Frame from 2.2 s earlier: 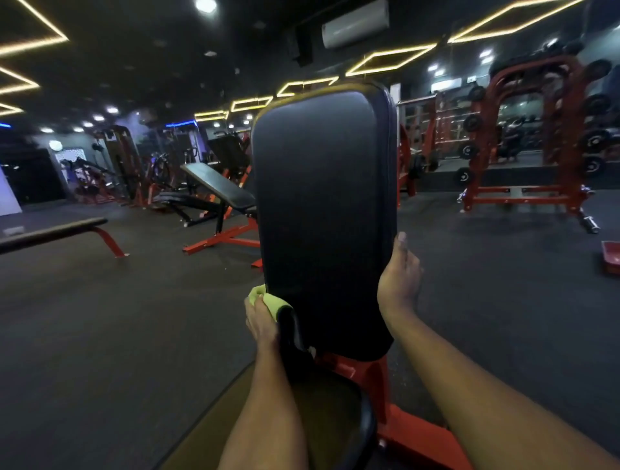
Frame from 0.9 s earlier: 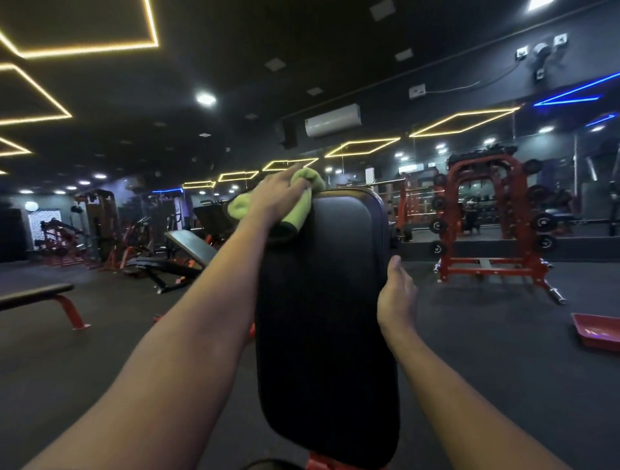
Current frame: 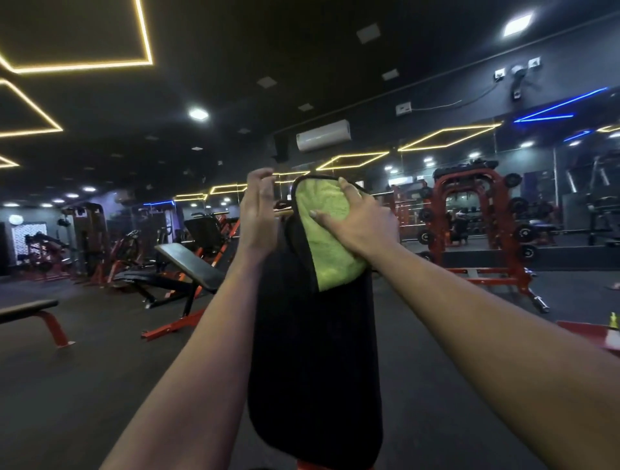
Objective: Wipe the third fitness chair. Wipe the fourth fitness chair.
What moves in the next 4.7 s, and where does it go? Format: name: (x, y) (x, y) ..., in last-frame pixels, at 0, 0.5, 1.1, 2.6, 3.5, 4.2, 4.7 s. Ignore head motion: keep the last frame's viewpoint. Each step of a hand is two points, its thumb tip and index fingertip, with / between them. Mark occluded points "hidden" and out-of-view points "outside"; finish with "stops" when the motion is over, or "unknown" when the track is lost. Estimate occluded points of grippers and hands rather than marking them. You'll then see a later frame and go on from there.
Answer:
green microfiber cloth with dark trim: (329, 233) (352, 392) (357, 438) (229, 321) (274, 81) (397, 129) (358, 183)
left hand: (264, 180)/(276, 178) (250, 289)/(246, 287) (246, 313)/(253, 312) (172, 314)/(191, 330) (264, 47)/(265, 53) (392, 101)/(374, 124) (349, 172)/(340, 174)
right hand: (313, 206)/(342, 177) (365, 379)/(383, 359) (377, 468)/(356, 407) (218, 293)/(215, 295) (275, 66)/(278, 101) (413, 131)/(415, 129) (370, 176)/(370, 176)

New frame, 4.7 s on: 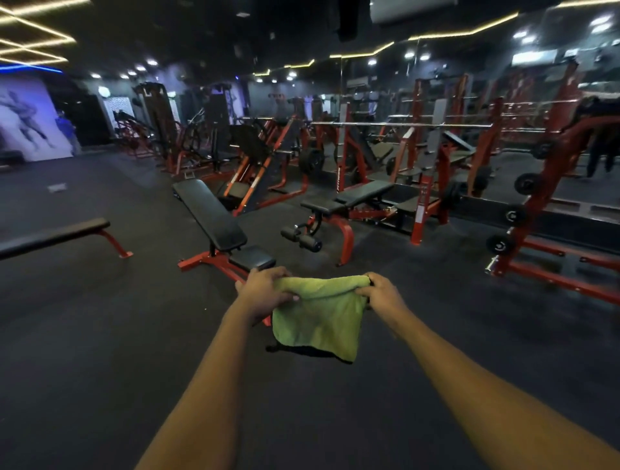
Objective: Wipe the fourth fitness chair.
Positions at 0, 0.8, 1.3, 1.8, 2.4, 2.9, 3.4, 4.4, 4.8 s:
green microfiber cloth with dark trim: (318, 316) (303, 212) (286, 214) (270, 232) (246, 255) (263, 250) (265, 250) (259, 246) (254, 246)
left hand: (302, 294)/(293, 281) (290, 209)/(284, 206) (273, 213)/(268, 213) (268, 240)/(267, 241) (259, 267)/(258, 268) (255, 260)/(254, 267) (254, 262)/(253, 267) (247, 260)/(249, 267) (244, 262)/(248, 267)
right hand: (355, 291)/(355, 291) (318, 205)/(320, 203) (291, 204)/(292, 203) (267, 226)/(266, 223) (246, 257)/(237, 257) (267, 253)/(260, 255) (270, 254)/(262, 256) (260, 248)/(251, 247) (255, 250)/(247, 251)

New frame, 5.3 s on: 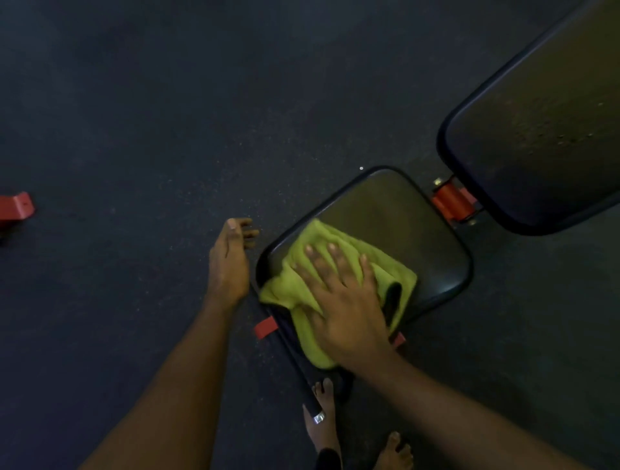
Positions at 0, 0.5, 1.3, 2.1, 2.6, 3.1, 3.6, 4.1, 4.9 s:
green microfiber cloth with dark trim: (334, 291) (343, 340) (443, 275) (437, 252) (405, 209) (353, 205) (280, 255) (295, 295) (353, 336)
left hand: (231, 218)/(253, 223) (282, 212)/(281, 221) (314, 220)/(303, 229) (313, 220)/(300, 230) (296, 215)/(298, 233) (228, 226)/(250, 232) (155, 262)/(185, 263) (202, 273)/(229, 268) (192, 238)/(259, 244)
right hand: (307, 308)/(299, 264) (310, 335)/(347, 307) (463, 266)/(494, 271) (436, 236)/(458, 227) (402, 193)/(409, 175) (321, 201)/(329, 193) (242, 262)/(268, 248) (268, 317)/(255, 283) (409, 331)/(416, 296)

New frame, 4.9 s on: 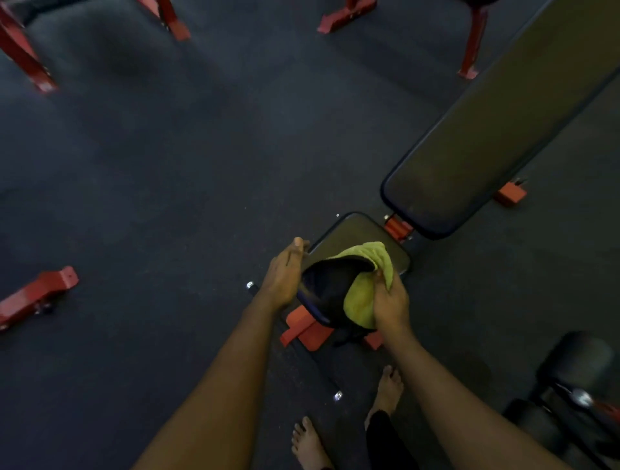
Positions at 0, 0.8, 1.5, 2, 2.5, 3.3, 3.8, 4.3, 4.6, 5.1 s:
green microfiber cloth with dark trim: (353, 285) outside outside outside (589, 5) outside (605, 52) (562, 79) (594, 36) (561, 95)
left hand: (299, 239)/(311, 245) outside/(603, 4) outside/(543, 14) (516, 23)/(505, 42) (509, 25)/(490, 59) (496, 49)/(480, 69) (496, 54)/(479, 70) (489, 58)/(477, 71) (481, 65)/(469, 81) (462, 80)/(458, 95)
right hand: (375, 275)/(376, 263) outside outside outside (558, 9)/outside (613, 13)/outside (581, 54)/(580, 35) (533, 85)/(531, 66) (570, 22)/(580, 7) (541, 96)/(543, 78)

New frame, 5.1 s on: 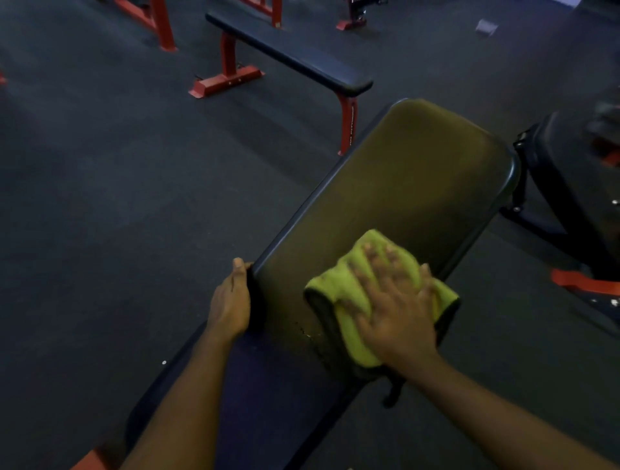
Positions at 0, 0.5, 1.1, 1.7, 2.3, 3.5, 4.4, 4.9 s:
green microfiber cloth with dark trim: (376, 300) (323, 329) (304, 346) (259, 358) (220, 361) (213, 408) (278, 376) outside
left hand: (235, 258)/(252, 262) (209, 290)/(227, 290) (183, 329)/(194, 324) (148, 380)/(159, 367) outside outside (113, 433)/(134, 420) (159, 420)/(152, 391)
right hand: (348, 301)/(353, 264) (283, 339)/(284, 301) (261, 359)/(264, 318) (213, 376)/(217, 335) (169, 379)/(183, 339) (170, 423)/(176, 380) (235, 374)/(255, 332) outside

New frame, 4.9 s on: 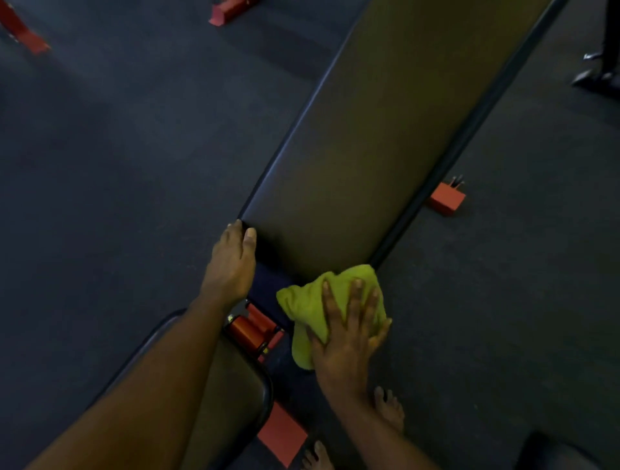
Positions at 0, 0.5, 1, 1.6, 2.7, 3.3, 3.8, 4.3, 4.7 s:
green microfiber cloth with dark trim: (331, 310) (347, 280) (461, 103) (516, 22) outside outside (364, 23) (306, 122) (254, 224)
left hand: (249, 231)/(237, 222) (266, 212)/(256, 201) (322, 101)/(320, 124) outside outside outside/(365, 14) (276, 98)/(282, 129) (209, 210)/(229, 233) (181, 302)/(181, 308)
right hand: (307, 321)/(328, 281) (347, 274)/(378, 273) (457, 92)/(523, 91) (517, 8)/(574, 1) outside outside (310, 45)/(334, 48) (257, 144)/(282, 140) (218, 263)/(219, 246)

